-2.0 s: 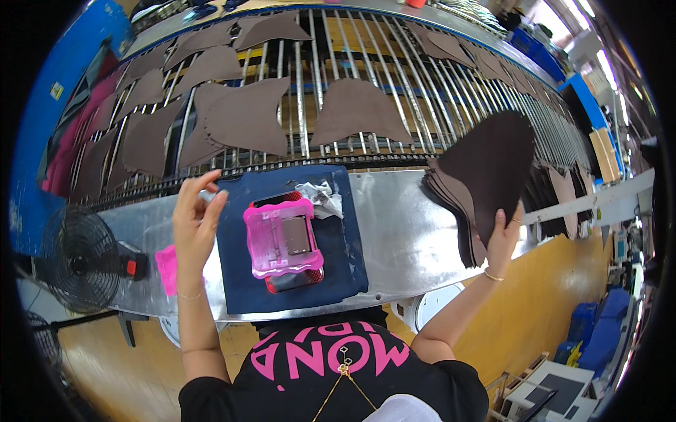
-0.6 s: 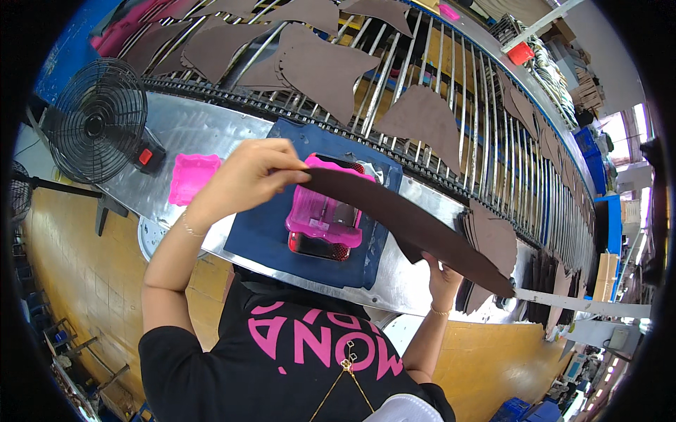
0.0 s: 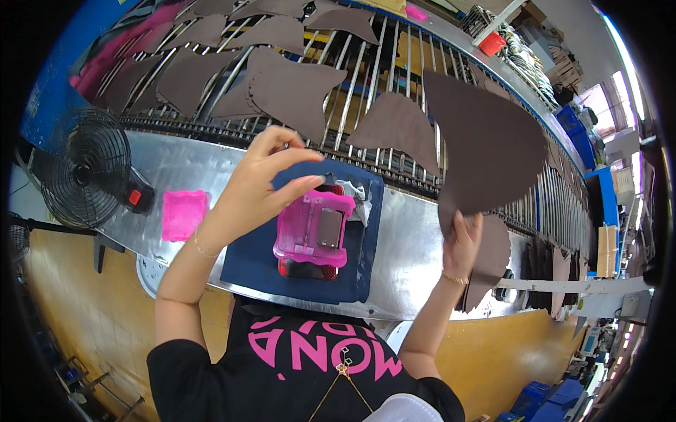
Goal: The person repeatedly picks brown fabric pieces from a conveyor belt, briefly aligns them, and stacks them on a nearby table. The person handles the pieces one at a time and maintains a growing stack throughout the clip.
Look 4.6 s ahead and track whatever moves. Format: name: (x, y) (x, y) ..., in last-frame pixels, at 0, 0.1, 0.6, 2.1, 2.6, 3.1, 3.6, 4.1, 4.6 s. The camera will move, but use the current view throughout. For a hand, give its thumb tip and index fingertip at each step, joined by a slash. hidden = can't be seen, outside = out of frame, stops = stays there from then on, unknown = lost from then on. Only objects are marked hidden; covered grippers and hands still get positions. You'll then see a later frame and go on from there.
brown fabric piece: (484, 148) (463, 126) (398, 111) (375, 109) stops
brown fabric piece: (491, 251) (491, 251) (491, 251) (491, 251) (494, 250) (527, 230) (343, 103) (332, 192) (450, 269)
left hand: (317, 186)/(317, 161) (289, 183)/(288, 161) (231, 186)/(228, 171) (260, 177)/(264, 161) (273, 185)/(275, 168) (298, 175)/(301, 148) (173, 136)/(180, 127) (223, 183)/(223, 182) (339, 222)/(336, 218)
right hand: (458, 212)/(469, 198) (435, 177)/(449, 164) (377, 131)/(379, 126) (473, 279)/(490, 289) (477, 288)/(488, 296) (513, 264)/(523, 254) (364, 215)/(374, 201) (388, 234)/(384, 225) (456, 279)/(458, 276)

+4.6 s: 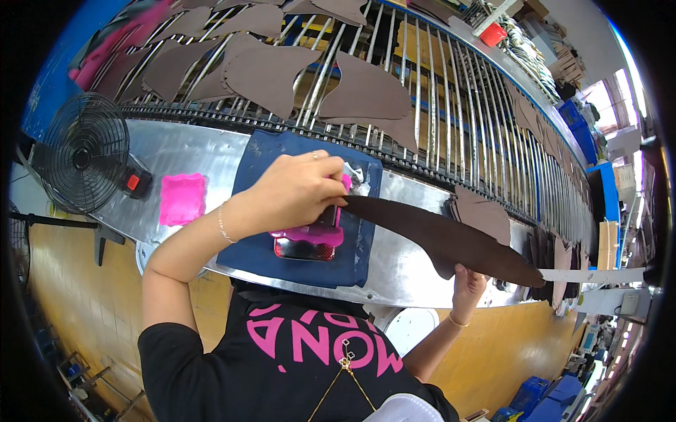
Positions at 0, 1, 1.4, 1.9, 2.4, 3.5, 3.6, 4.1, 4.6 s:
brown fabric piece: (449, 238) (404, 93) (374, 82) (356, 81) stops
brown fabric piece: (484, 214) (484, 214) (484, 214) (484, 214) (484, 214) (310, 77) (295, 84) (350, 197) (482, 224)
left hand: (335, 201)/(331, 196) (401, 51)/(436, 13) (210, 136)/(197, 95) (211, 141)/(201, 108) (240, 140)/(233, 105) (165, 129)/(166, 122) (149, 134)/(150, 127) (254, 171)/(252, 162) (411, 233)/(425, 198)
right hand: (457, 263)/(458, 260) (401, 115)/(399, 114) (387, 100)/(389, 103) (465, 213)/(475, 214) (475, 265)/(491, 278) (344, 189)/(353, 181) (330, 190)/(339, 184) (399, 234)/(396, 225) (517, 282)/(517, 277)

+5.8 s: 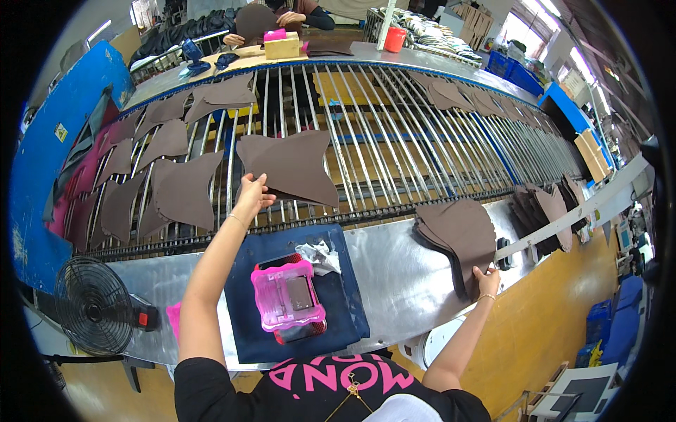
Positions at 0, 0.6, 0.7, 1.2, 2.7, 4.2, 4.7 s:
brown fabric piece: (293, 166) (281, 173) stops
brown fabric piece: (462, 232) (471, 216) (467, 196) (268, 176) (392, 148) (380, 184) (380, 184)
brown fabric piece: hidden hidden (440, 244) (440, 244) (440, 244) (467, 226) (289, 270)
left hand: (262, 175)/(249, 173) (247, 213)/(241, 190) (265, 223)/(259, 192) (149, 262)/(151, 251) (235, 269)/(227, 244) (234, 276)/(229, 253) (263, 256)/(241, 216)
right hand: (471, 268)/(486, 268) (489, 252)/(498, 243) (488, 245)/(495, 232) (319, 275)/(323, 255) (436, 174)/(435, 167) (493, 248)/(492, 243) (444, 251)/(432, 234)

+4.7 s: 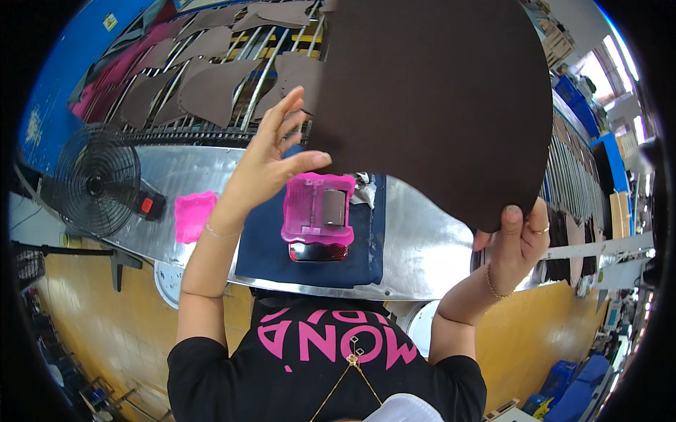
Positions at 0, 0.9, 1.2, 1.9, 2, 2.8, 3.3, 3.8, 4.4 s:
brown fabric piece: (438, 105) (332, 134) (419, 203) (512, 165) (500, 131) (398, 105) (385, 107) stops
brown fabric piece: hidden (493, 251) (493, 251) (493, 251) (493, 251) (493, 251) (493, 251) (510, 218) (398, 93)
left hand: (321, 151)/(310, 106) (212, 180)/(212, 177) (294, 191)/(298, 184) (408, 115)/(400, 105) (394, 87)/(388, 78) (223, 156)/(215, 132) (238, 158)/(232, 130) (258, 158)/(255, 128) (268, 148)/(264, 117)
right hand: (509, 207)/(502, 187) (385, 208)/(385, 203) (435, 237)/(437, 232) (527, 225)/(535, 214) (520, 190)/(527, 178) (402, 125)/(408, 126) (491, 215)/(496, 219) (496, 256)/(508, 259) (452, 186)/(450, 176)

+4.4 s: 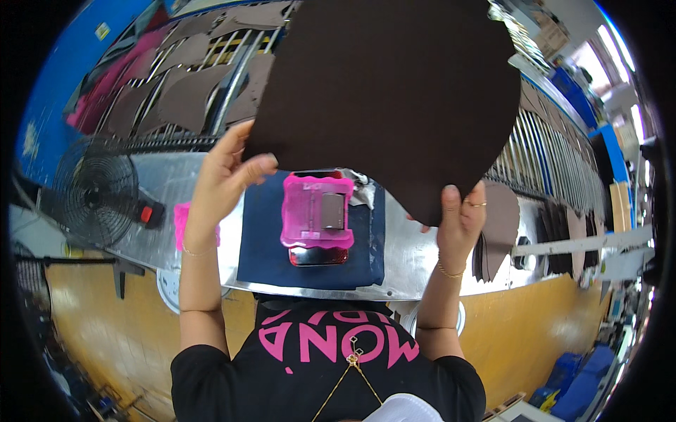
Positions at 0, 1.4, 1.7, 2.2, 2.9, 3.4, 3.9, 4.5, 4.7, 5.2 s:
brown fabric piece: (391, 95) (475, 222) (467, 132) (422, 88) (376, 96) stops
brown fabric piece: (501, 219) (501, 219) (501, 219) (501, 219) (501, 219) (501, 219) (498, 130) (292, 101) (280, 174) (429, 215)
left hand: (262, 155)/(257, 124) (388, 175)/(388, 172) (465, 75)/(466, 76) (412, 43)/outside (227, 160)/(208, 127) (257, 156)/(243, 122) (304, 153)/(291, 106) (144, 164)/(146, 151) (168, 179)/(169, 170) (312, 198)/(313, 192)
right hand: (450, 186)/(448, 175) (491, 254)/(487, 261) (502, 201)/(507, 188) (417, 117)/(416, 114) (437, 132)/(439, 142) (491, 249)/(508, 258) (514, 205)/(517, 194) (334, 194)/(338, 177) (353, 208)/(348, 190) (452, 241)/(454, 235)

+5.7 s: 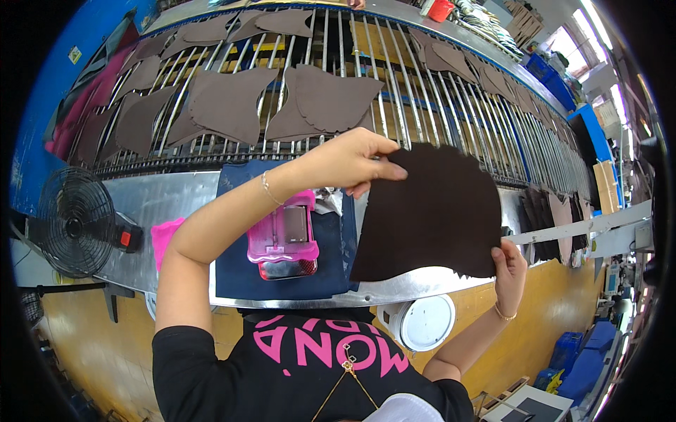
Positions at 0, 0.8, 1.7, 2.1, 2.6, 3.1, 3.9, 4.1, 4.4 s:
brown fabric piece: (433, 213) (345, 110) hidden hidden (333, 108) stops
brown fabric piece: (450, 216) (450, 216) (372, 84) (225, 146) (377, 214) (470, 147) (415, 113) (409, 115) (409, 115)
left hand: (402, 174)/(379, 173) (313, 118)/(310, 104) (237, 128)/(242, 118) (132, 212)/(133, 212) (252, 222)/(254, 218) (318, 207)/(322, 181) (205, 207)/(204, 188) (208, 206)/(209, 186) (219, 200)/(222, 180)
right hand: (498, 246)/(499, 240) (472, 251)/(487, 255) (410, 187)/(422, 167) (304, 209)/(303, 201) (398, 248)/(401, 238) (487, 216)/(490, 207) (411, 136)/(411, 136) (432, 160)/(433, 164) (479, 242)/(491, 247)

